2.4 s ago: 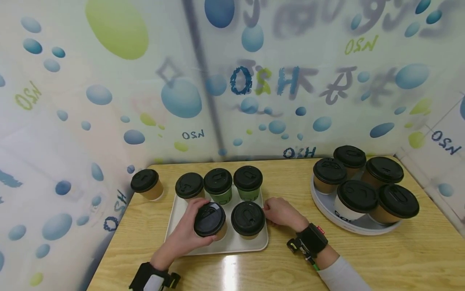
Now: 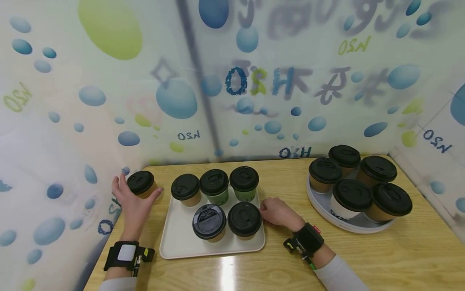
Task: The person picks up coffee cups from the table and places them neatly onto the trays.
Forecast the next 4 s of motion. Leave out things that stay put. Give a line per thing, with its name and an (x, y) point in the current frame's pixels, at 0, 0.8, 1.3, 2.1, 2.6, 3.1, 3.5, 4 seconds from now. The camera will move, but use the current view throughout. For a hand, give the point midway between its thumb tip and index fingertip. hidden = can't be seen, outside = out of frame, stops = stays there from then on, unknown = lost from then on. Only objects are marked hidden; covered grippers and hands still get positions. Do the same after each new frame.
brown paper cup with matte black lid: (143, 185) (144, 185) (144, 184) (138, 180) (143, 186) (150, 202) (162, 216) (173, 226)
left hand: (137, 180) (137, 178) (137, 178) (132, 174) (136, 183) (144, 200) (157, 212) (168, 224)

